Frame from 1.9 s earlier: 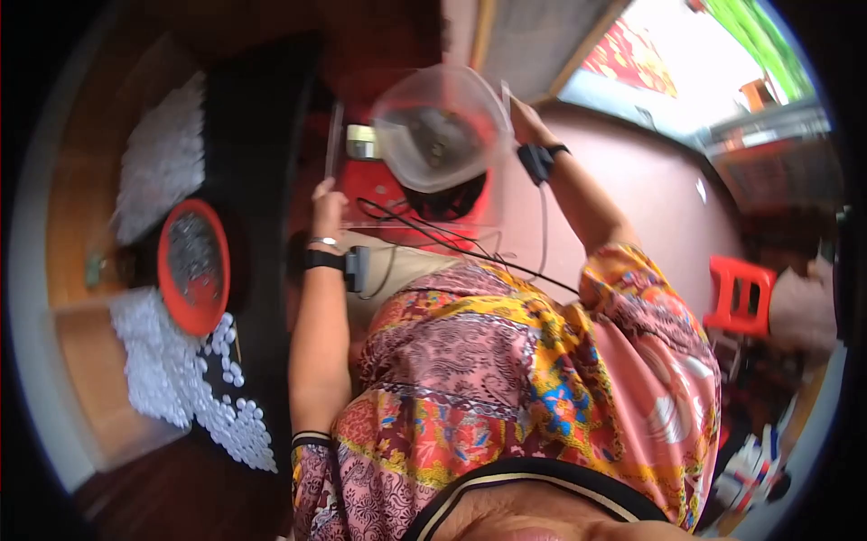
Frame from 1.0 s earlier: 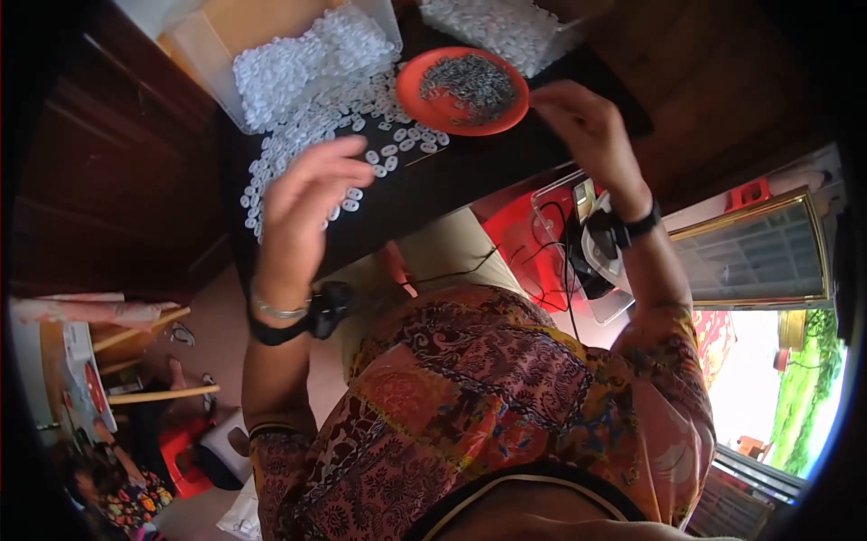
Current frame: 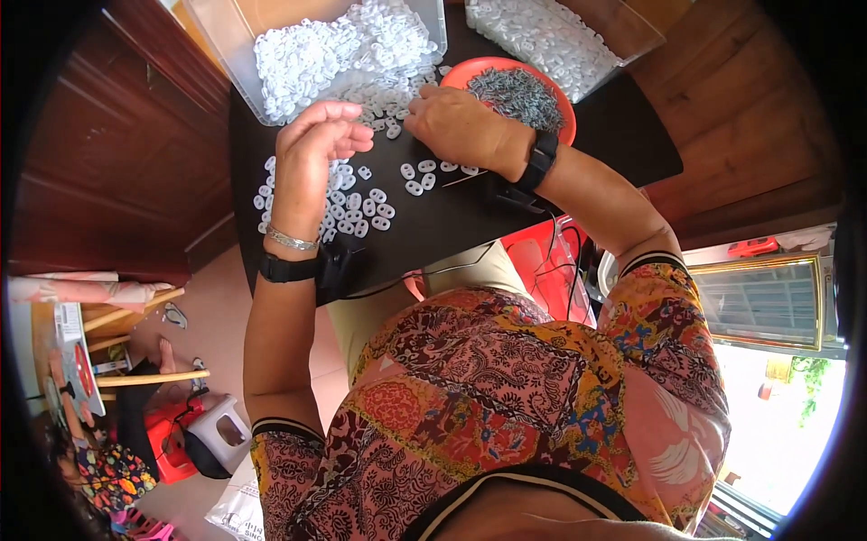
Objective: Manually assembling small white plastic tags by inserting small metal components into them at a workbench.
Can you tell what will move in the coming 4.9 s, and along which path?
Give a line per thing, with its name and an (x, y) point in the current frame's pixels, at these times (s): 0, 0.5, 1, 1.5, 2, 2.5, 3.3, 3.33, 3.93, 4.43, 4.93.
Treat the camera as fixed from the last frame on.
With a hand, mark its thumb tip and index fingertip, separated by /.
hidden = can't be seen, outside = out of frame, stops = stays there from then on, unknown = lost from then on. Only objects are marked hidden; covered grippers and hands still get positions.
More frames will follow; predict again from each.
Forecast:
small white plastic insert: hidden (352, 101) (346, 115) (348, 118) (345, 119) (344, 120) (364, 124) (364, 124) (370, 126) (371, 129) (375, 133)
small metal spring clip: hidden hidden hidden hidden hidden hidden hidden hidden (395, 81) (376, 119) (376, 125)
left hand: (337, 121)/(359, 112) (337, 101)/(362, 105) (338, 117)/(351, 128) (337, 118)/(349, 131) (340, 124)/(351, 128) (343, 121)/(355, 129) (356, 122)/(361, 138) (357, 123)/(363, 138) (365, 126)/(370, 140) (367, 129)/(370, 140) (372, 133)/(373, 147)
right hand: (423, 132)/(426, 127) (361, 103)/(365, 95) (356, 121)/(358, 106) (363, 130)/(354, 110) (361, 120)/(360, 113) (364, 119)/(365, 116) (479, 111)/(475, 109) (480, 111)/(475, 109) (413, 91)/(405, 87) (381, 111)/(378, 118) (379, 117)/(378, 123)

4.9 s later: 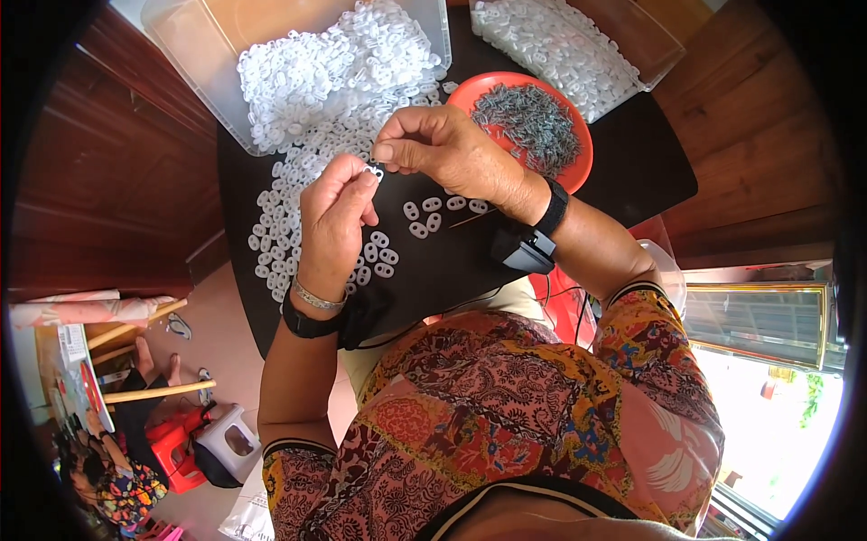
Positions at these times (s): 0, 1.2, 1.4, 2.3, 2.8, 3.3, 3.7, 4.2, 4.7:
small white plastic insert: (374, 172) (344, 162) (342, 161) (357, 168) (353, 167) (359, 170) stops
white oval two-hole tag: (410, 210) (410, 210) (408, 207) (373, 159) (364, 161) (371, 146) (369, 148) (366, 159) (363, 161)
left hand: (371, 173)/(372, 188) (340, 161)/(348, 177) (333, 159)/(342, 175) (345, 166)/(364, 176) (337, 169)/(359, 174) (349, 171)/(358, 186) (359, 173)/(362, 192) (360, 172)/(363, 191) (356, 169)/(365, 183)
right hand: (378, 155)/(377, 159) (392, 165)/(387, 155) (412, 204)/(401, 197) (384, 155)/(364, 145) (381, 170)/(360, 154) (383, 154)/(367, 138) (384, 155)/(368, 144) (381, 164)/(367, 154) (374, 186)/(360, 156)

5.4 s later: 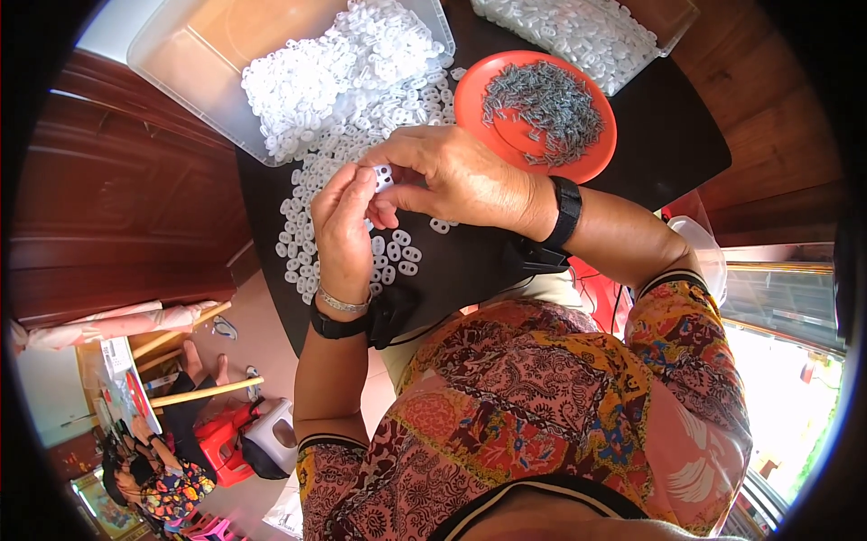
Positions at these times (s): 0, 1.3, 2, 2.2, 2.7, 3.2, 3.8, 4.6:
small white plastic insert: (382, 211) (382, 211) (382, 211) (382, 211) (382, 211) (382, 211) (375, 206) (377, 160)
white oval two-hole tag: (439, 226) (439, 226) (439, 226) (439, 226) (439, 226) (437, 223) (431, 203) (422, 177)
left hand: (363, 167)/(387, 180) (361, 171)/(386, 191) (362, 165)/(386, 185) (348, 167)/(370, 185) (356, 162)/(375, 179) (347, 158)/(367, 175) (337, 155)/(357, 169) (377, 159)/(385, 166)
right hand: (388, 201)/(369, 168) (387, 202)/(382, 182) (394, 176)/(387, 160) outside (502, 81)/(496, 71) (450, 222)/(440, 207) (392, 205)/(391, 189) (391, 158)/(385, 152)

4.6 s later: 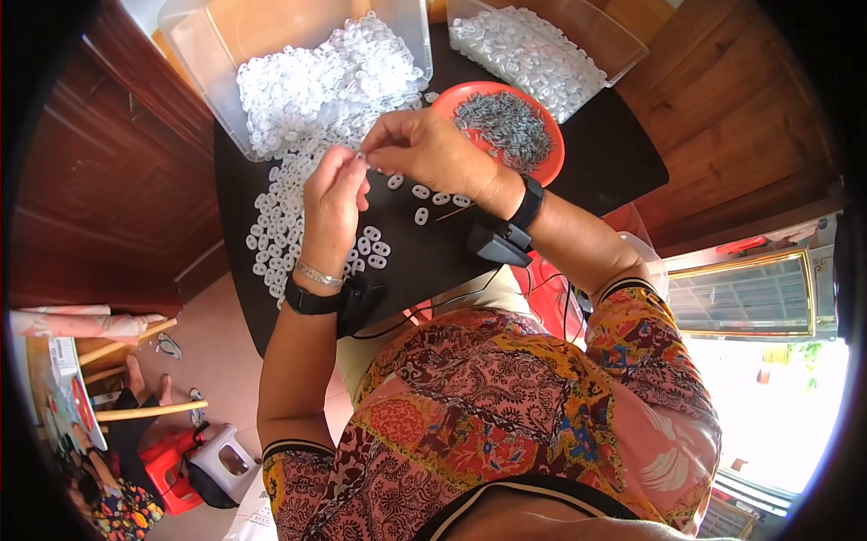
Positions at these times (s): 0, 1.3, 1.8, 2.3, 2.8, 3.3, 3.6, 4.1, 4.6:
small metal spring clip: hidden hidden hidden hidden hidden hidden (408, 124) (353, 152) (353, 158)
left hand: (357, 160)/(362, 168) (356, 164)/(361, 176) (356, 167)/(362, 182) (358, 167)/(362, 178) (361, 168)/(365, 179) (375, 171)/(379, 180) (360, 163)/(366, 173) (343, 162)/(351, 174) (347, 165)/(355, 177)
right hand: (370, 160)/(364, 155) (468, 133)/(463, 131) (470, 136)/(462, 129) (487, 133)/(479, 127) (459, 137)/(456, 137) (464, 126)/(457, 120) (422, 124)/(414, 121) (356, 141)/(353, 148) (355, 150)/(354, 154)

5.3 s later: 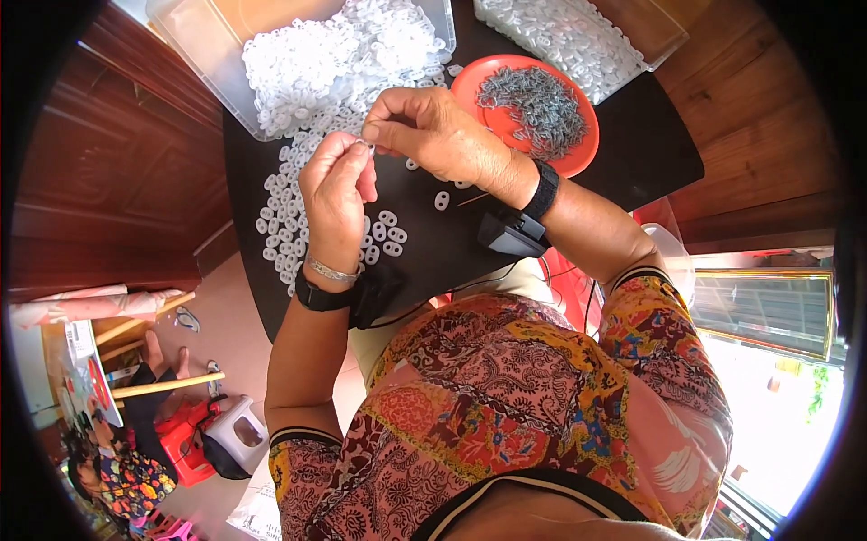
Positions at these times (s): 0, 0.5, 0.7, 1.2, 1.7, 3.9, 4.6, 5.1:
small white plastic insert: (367, 146) (347, 140) (346, 139) (350, 144) (359, 147) stops
white oval two-hole tag: (412, 164) (411, 163) (401, 156) (370, 133) (373, 126) (364, 131) (360, 142) (361, 139)
left hand: (360, 142)/(368, 156) (340, 139)/(351, 146) (341, 138)/(351, 148) (340, 145)/(351, 156) (350, 146)/(361, 158) (356, 151)/(358, 168) (356, 149)/(360, 165) (346, 144)/(360, 157)
right hand: (369, 132)/(373, 139) (415, 160)/(416, 153) (408, 159)/(410, 152) (379, 134)/(358, 127) (374, 123)/(362, 118) (371, 130)/(366, 123) (368, 140)/(361, 134) (366, 162)/(359, 136)

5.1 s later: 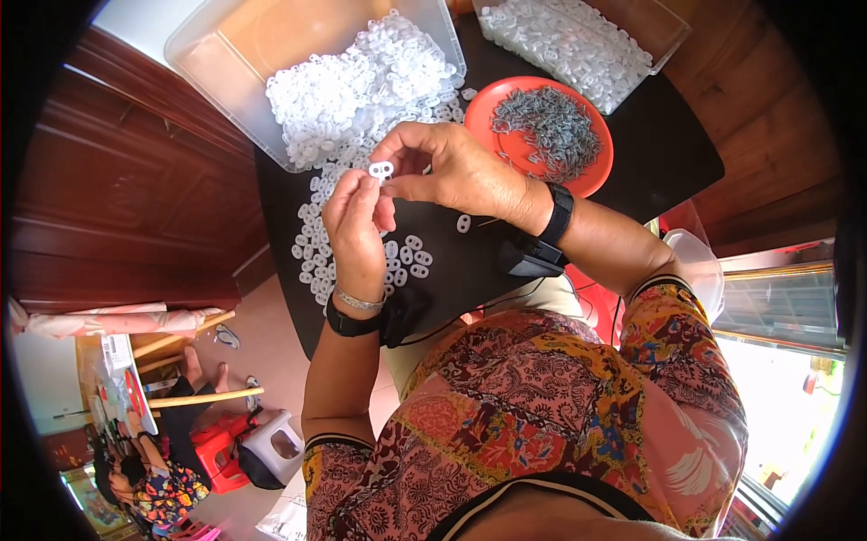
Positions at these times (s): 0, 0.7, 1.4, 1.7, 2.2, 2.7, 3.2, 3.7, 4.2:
left hand: (368, 175)/(383, 186) (364, 170)/(388, 181) (369, 175)/(384, 203) (362, 176)/(389, 196) (347, 172)/(372, 190) (345, 168)/(364, 193) (292, 203)/(323, 218) (317, 300)/(340, 305) (334, 295)/(354, 305)
right hand: (388, 192)/(380, 167) (391, 199)/(376, 171) (392, 200)/(381, 179) (387, 197)/(384, 185) (429, 118)/(424, 94) (551, 38)/(550, 29) (501, 147)/(499, 141) (512, 128)/(508, 119) (525, 130)/(516, 121)

